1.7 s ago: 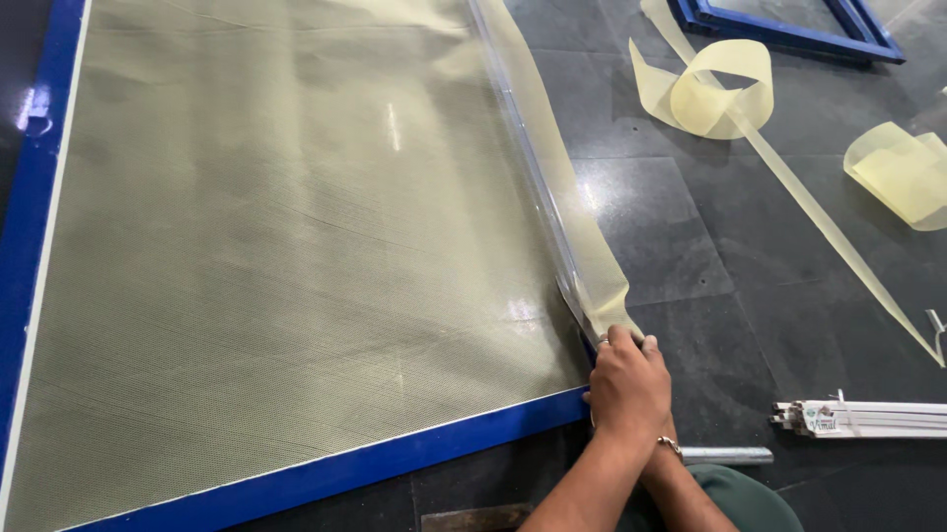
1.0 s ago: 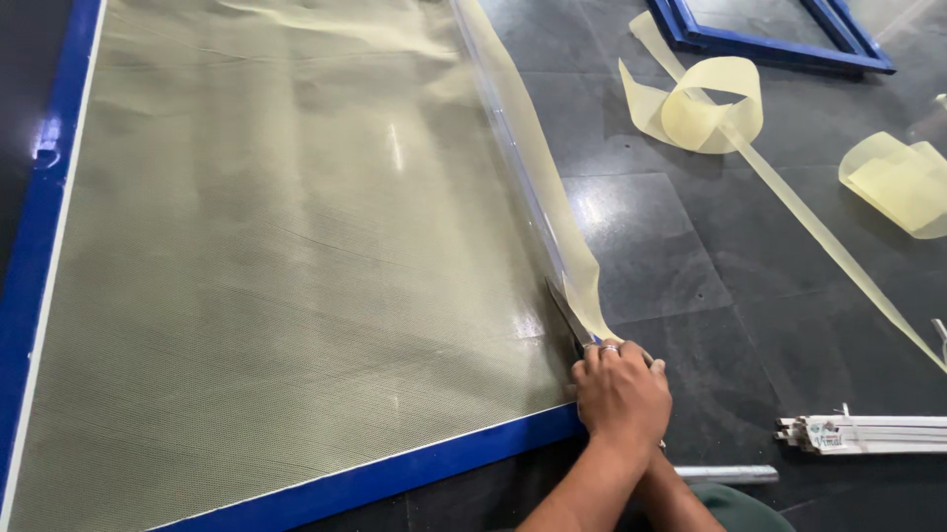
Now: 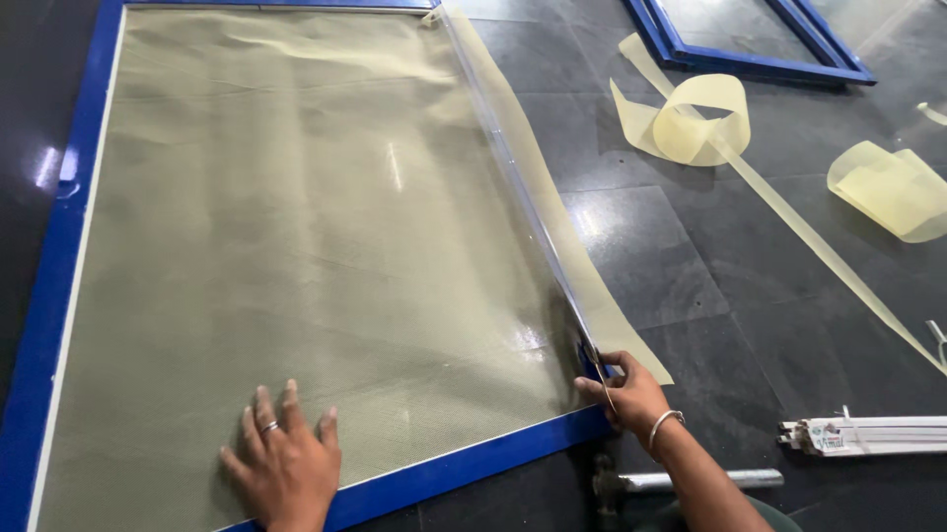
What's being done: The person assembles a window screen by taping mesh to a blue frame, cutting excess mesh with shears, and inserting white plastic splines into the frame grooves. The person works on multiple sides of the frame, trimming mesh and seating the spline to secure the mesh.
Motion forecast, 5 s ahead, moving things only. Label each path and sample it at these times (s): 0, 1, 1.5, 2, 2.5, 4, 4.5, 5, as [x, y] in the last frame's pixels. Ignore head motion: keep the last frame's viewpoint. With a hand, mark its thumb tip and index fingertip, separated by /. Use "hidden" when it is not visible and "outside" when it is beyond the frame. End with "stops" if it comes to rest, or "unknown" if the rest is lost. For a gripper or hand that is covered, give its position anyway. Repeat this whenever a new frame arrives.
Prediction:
metal shears: [590, 349] [580, 339] [584, 335] [577, 322] [564, 298] [561, 288] [557, 277] [549, 257]
left hand: [331, 418]/[286, 386] [387, 434]/[348, 397] [389, 432]/[352, 397] [385, 439]/[349, 401] [389, 448]/[369, 414] [321, 258]/[292, 231] [315, 261]/[290, 236] [315, 265]/[288, 239]
right hand: [577, 384]/[595, 365] [564, 366]/[586, 350] [569, 369]/[591, 350] [560, 352]/[587, 333] [545, 324]/[575, 307] [546, 314]/[571, 301] [540, 304]/[565, 287] [529, 283]/[556, 264]

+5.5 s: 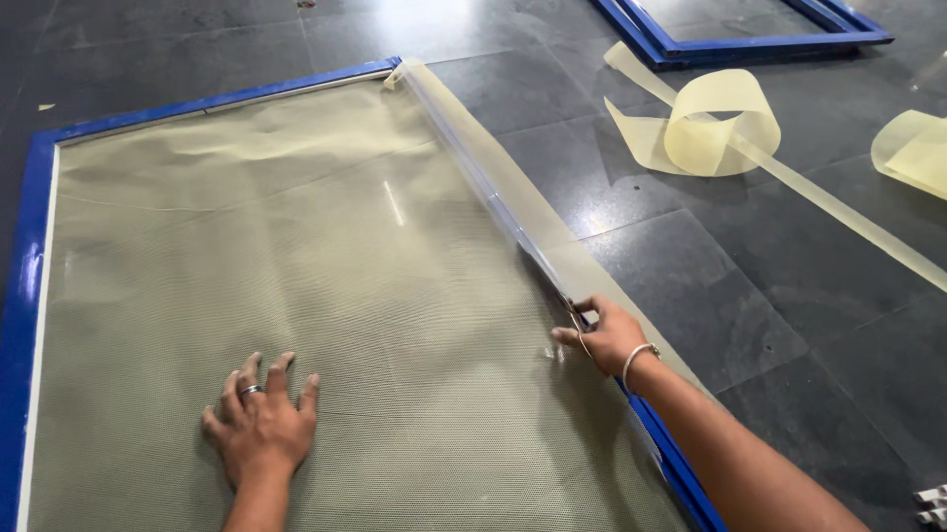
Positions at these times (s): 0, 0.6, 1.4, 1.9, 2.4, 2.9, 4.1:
metal shears: [567, 301] [549, 275] [526, 235] [511, 220] [497, 199] [486, 189] [464, 148]
left hand: [316, 379]/[282, 351] [314, 379]/[281, 352] [317, 375]/[285, 348] [318, 379]/[283, 351] [314, 326]/[276, 303] [318, 340]/[283, 315] unknown
right hand: [551, 335]/[577, 309] [530, 306]/[559, 284] [506, 263]/[536, 242] [491, 247]/[522, 225] [478, 223]/[509, 214] [469, 212]/[500, 201] [453, 179]/[478, 161]

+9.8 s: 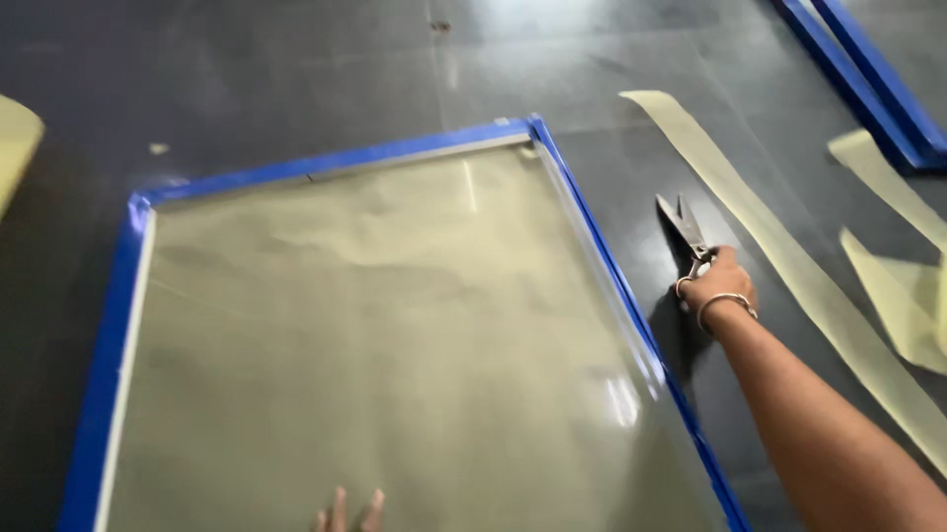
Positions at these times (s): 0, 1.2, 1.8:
metal shears: [695, 247] outside outside
blue window frame with mesh: [377, 377] outside [325, 446]
right hand: [671, 281]/[710, 249] outside outside

